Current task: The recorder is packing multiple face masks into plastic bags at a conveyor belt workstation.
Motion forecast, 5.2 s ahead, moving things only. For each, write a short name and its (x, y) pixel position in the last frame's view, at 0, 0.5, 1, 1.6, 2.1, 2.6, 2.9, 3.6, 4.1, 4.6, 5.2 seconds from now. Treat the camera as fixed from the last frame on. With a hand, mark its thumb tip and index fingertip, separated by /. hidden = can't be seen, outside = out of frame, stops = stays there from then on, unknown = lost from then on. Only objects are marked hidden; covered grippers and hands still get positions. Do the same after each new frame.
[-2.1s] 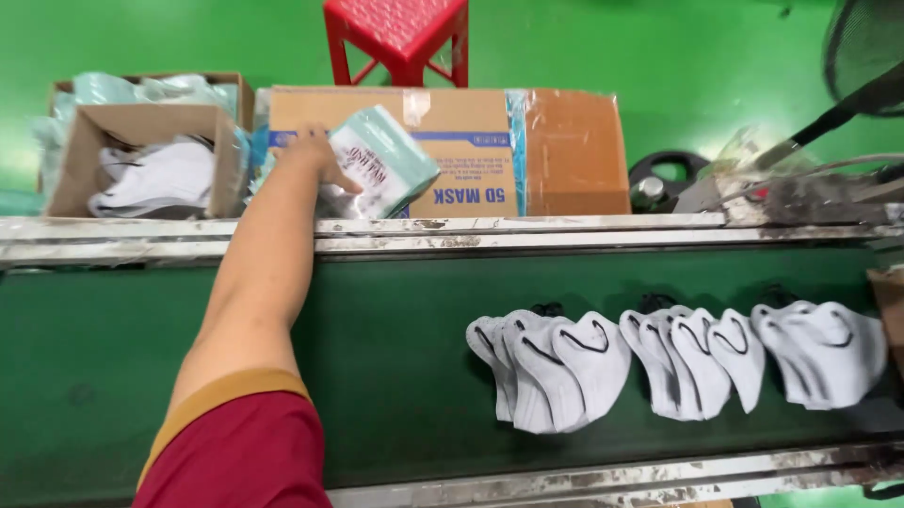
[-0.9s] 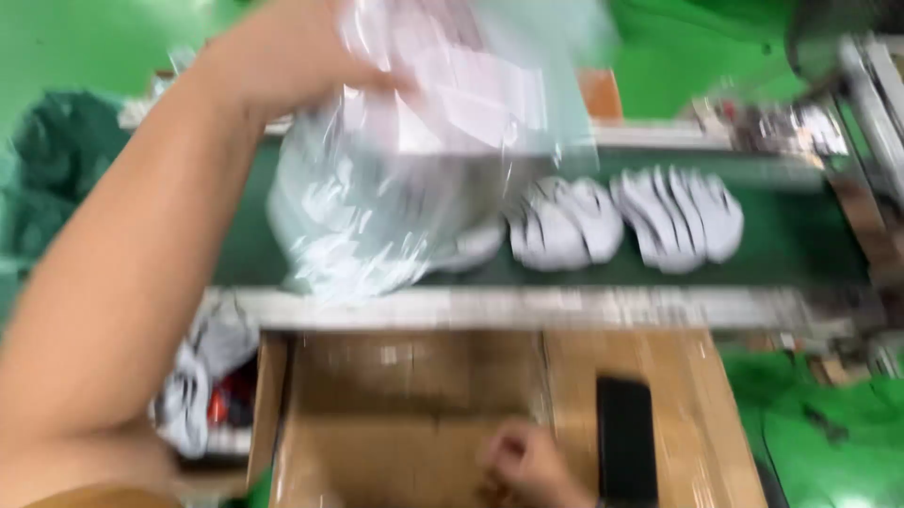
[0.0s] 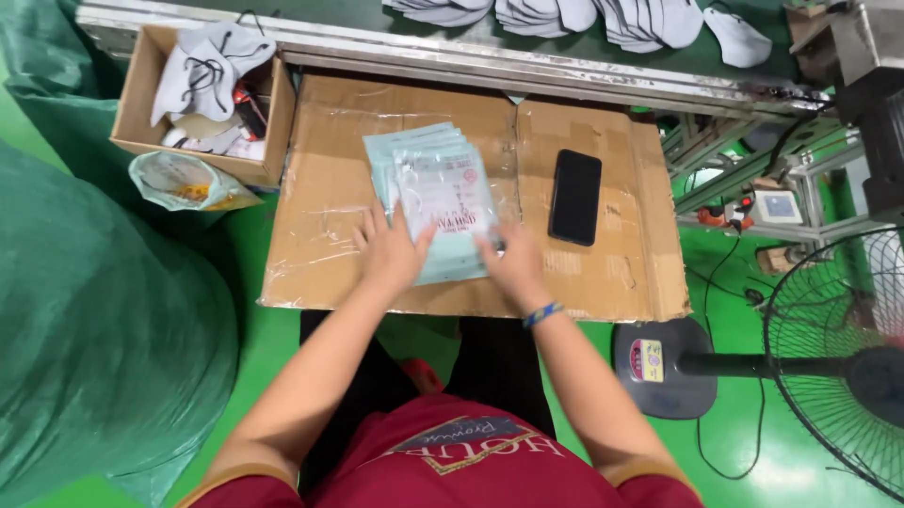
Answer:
stack of gray face masks: (441, 11) (441, 11) (441, 11) (441, 11) (469, 17) outside (398, 14) (446, 10) (324, 223) (334, 280) (313, 290)
left hand: (431, 233)/(393, 200) (424, 254)/(404, 220) (441, 246)/(430, 205) (421, 77)/(395, 77) (474, 19)/outside outside (388, 4)/outside (442, 35)/(446, 15) (329, 262)/(302, 190) (319, 272)/(311, 233) (282, 310)/(293, 279)
right hand: (478, 237)/(495, 219) (509, 121)/(513, 123) (497, 196)/(501, 177) (522, 318)/(514, 307) unknown

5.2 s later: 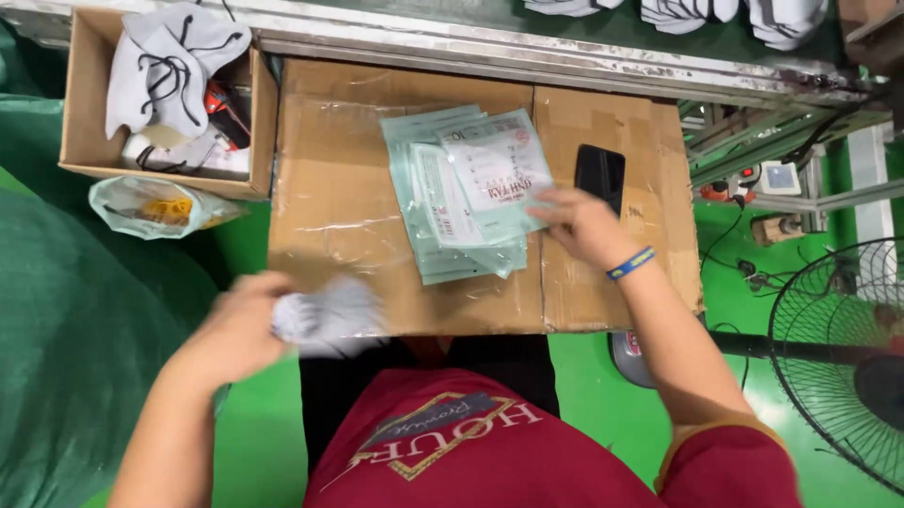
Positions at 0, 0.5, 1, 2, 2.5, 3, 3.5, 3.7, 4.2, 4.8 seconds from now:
stack of gray face masks: (329, 316) (492, 329) (491, 324) hidden hidden hidden hidden hidden (528, 309) (160, 231)
printed mint-green plastic bag: (501, 176) (495, 183) (502, 195) (422, 352) hidden hidden hidden hidden (528, 282) (121, 157)
left hand: (295, 339)/(302, 299) (480, 333)/(471, 299) (482, 325)/(484, 289) (482, 369)/(506, 346) (429, 391)/(452, 379) unknown
right hand: (546, 224)/(523, 207) (500, 245)/(502, 236) (504, 226)/(484, 211) (458, 371)/(459, 327) (472, 317)/(474, 306) (421, 258)/(424, 251) (507, 291)/(509, 273) (508, 303)/(496, 292) (575, 256)/(563, 250) (612, 105)/(598, 125)

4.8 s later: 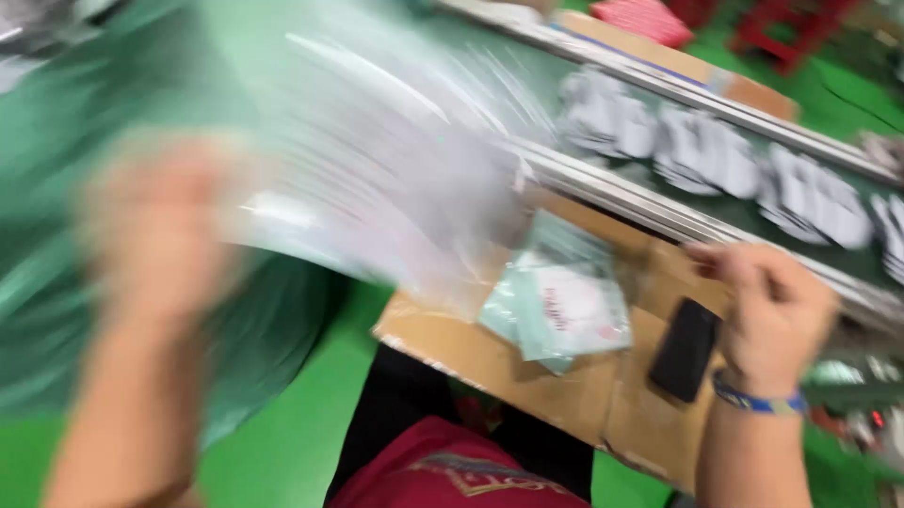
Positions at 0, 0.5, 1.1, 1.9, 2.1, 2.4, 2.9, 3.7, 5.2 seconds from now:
stack of gray face masks: (607, 119) (607, 119) (567, 175) (443, 292) (386, 304) (434, 331) (458, 332) (472, 271) (491, 345)
printed mint-green plastic bag: hidden hidden (503, 193) (503, 193) (494, 182) (489, 204) (490, 188) (501, 210) (471, 294)
left hand: (277, 215)/(285, 213) (591, 109)/(554, 108) (554, 195)/(560, 160) (423, 317)/(430, 270) (363, 317)/(381, 300) (426, 334)/(457, 282) (446, 333)/(460, 317) (468, 268)/(470, 260) (465, 319)/(457, 312)
right hand: (728, 258)/(711, 268) (646, 161)/(659, 153) (593, 206)/(592, 191) (461, 321)/(452, 303) (462, 232)/(469, 219) (486, 291)/(482, 270) (503, 251)/(489, 234) (482, 273)/(490, 237) (539, 325)/(537, 319)

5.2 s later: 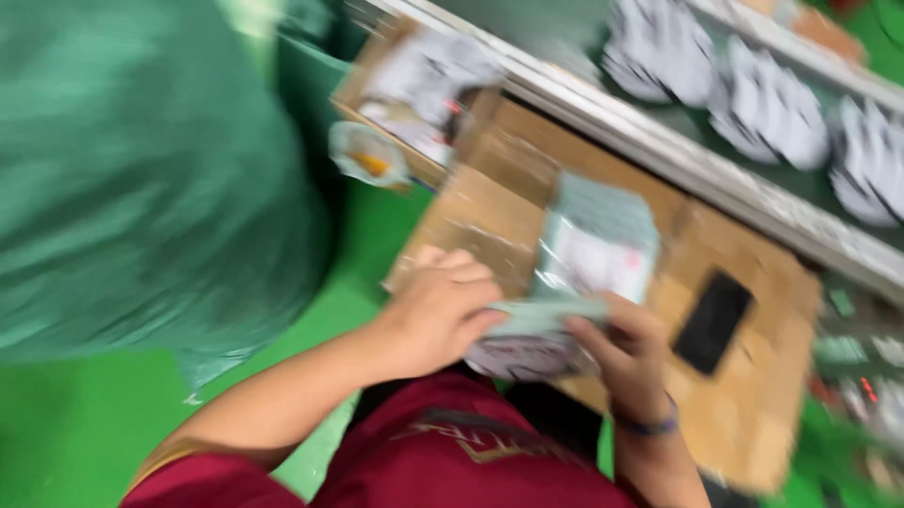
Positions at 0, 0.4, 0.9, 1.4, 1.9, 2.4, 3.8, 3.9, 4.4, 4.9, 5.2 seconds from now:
stack of gray face masks: (525, 353) (565, 325) (550, 337) hidden hidden hidden hidden hidden hidden hidden hidden
stack of gray face masks: (661, 51) (661, 51) (661, 51) (661, 51) (695, 35) (558, 170) (499, 296) (545, 357) (552, 388) (557, 295) (583, 271)
printed mint-green plastic bag: (537, 336) (568, 329) (557, 353) hidden hidden hidden hidden hidden hidden hidden hidden
printed mint-green plastic bag: hidden hidden hidden hidden hidden hidden (592, 280) (597, 273) (603, 270) (604, 275) (658, 270)
left hand: (499, 325)/(489, 317) (516, 318)/(511, 304) (510, 321)/(503, 293) (312, 88)/(322, 67) (685, 73)/(632, 41) (529, 220)/(538, 149) (458, 309)/(464, 276) (501, 356)/(521, 328) (516, 377)/(526, 372) (530, 292)/(538, 278) (553, 273)/(557, 259)
right hand: (574, 327)/(571, 320) (638, 281)/(635, 269) (610, 308)/(609, 297) (666, 133)/(674, 118) (658, 112)/(679, 102) (567, 256)/(561, 221) (587, 346)/(585, 321) (584, 337)/(586, 318) (588, 314)/(586, 297) (592, 298)/(591, 277) (564, 292)/(583, 250)

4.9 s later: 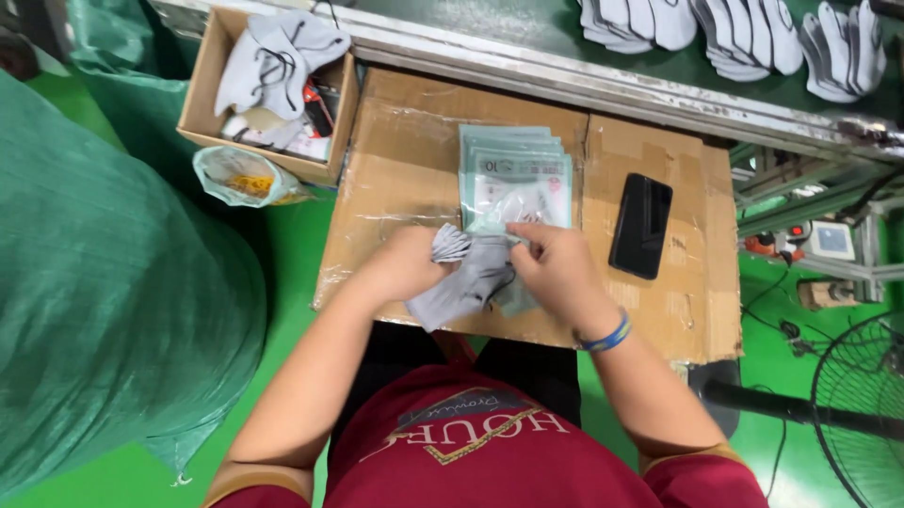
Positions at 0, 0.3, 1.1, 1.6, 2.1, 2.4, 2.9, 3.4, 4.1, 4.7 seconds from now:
stack of gray face masks: (460, 278) (481, 240) (533, 356) (510, 311) (483, 328) (270, 126) hidden hidden hidden hidden
stack of gray face masks: (636, 24) (636, 24) (636, 24) (636, 24) (636, 24) (636, 24) (636, 24) outside (381, 254) (419, 322)
printed mint-green plastic bag: (520, 226) (563, 208) (526, 329) (512, 300) (498, 295) (212, 60) hidden hidden hidden hidden
left hand: (457, 267)/(461, 250) (472, 240)/(473, 224) (506, 328)/(502, 299) (492, 315)/(488, 298) (461, 291)/(449, 284) (85, 198)/(105, 194) (456, 2)/(417, 2) (495, 51)/(487, 11) (394, 277)/(392, 227) (397, 327)/(417, 280)
right hand: (516, 252)/(509, 232) (485, 258)/(487, 212) (531, 326)/(525, 306) (524, 299)/(520, 293) (544, 266)/(544, 260) (571, 105)/(546, 113) (549, 36)/(567, 19) (565, 61)/(551, 55) (416, 270)/(416, 240) (516, 290)/(511, 277)

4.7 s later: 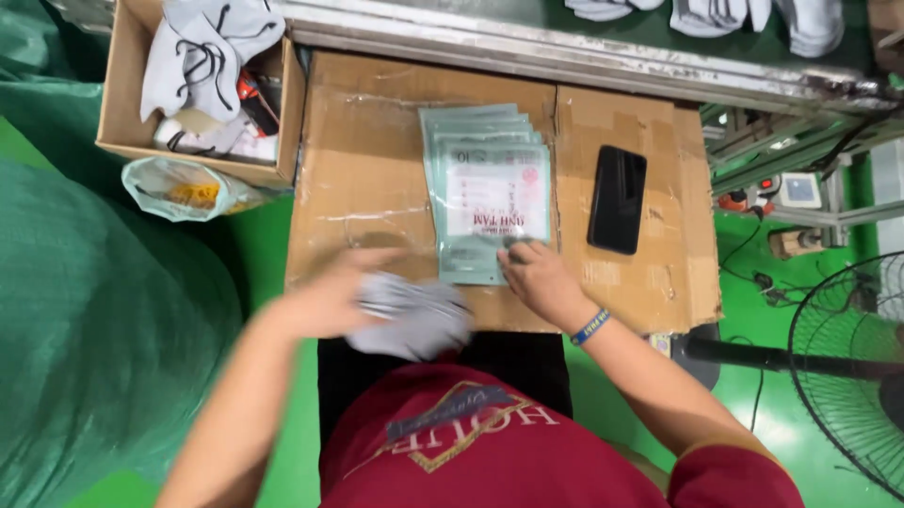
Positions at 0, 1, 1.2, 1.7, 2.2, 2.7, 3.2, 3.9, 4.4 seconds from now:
stack of gray face masks: (410, 316) (443, 240) (448, 216) (474, 384) (499, 353) (487, 343) hidden hidden hidden
stack of gray face masks: (610, 8) (610, 8) (610, 8) (610, 8) (610, 8) (610, 8) (610, 8) outside (375, 55)
printed mint-green plastic bag: (493, 207) (505, 209) (521, 201) (483, 367) (499, 316) (500, 308) hidden hidden hidden
left hand: (386, 317)/(401, 265) (430, 245)/(442, 226) (446, 220)/(447, 202) (499, 373)/(513, 355) (476, 330)/(466, 282) (466, 317)/(455, 310) outside outside (394, 133)/(355, 56)
right hand: (506, 265)/(499, 252) (507, 213)/(493, 202) (458, 236)/(461, 188) (475, 367)/(457, 305) (505, 298)/(498, 285) (533, 284)/(525, 274) (553, 149)/(548, 112) (635, 9)/(638, 6) (626, 167)/(637, 131)

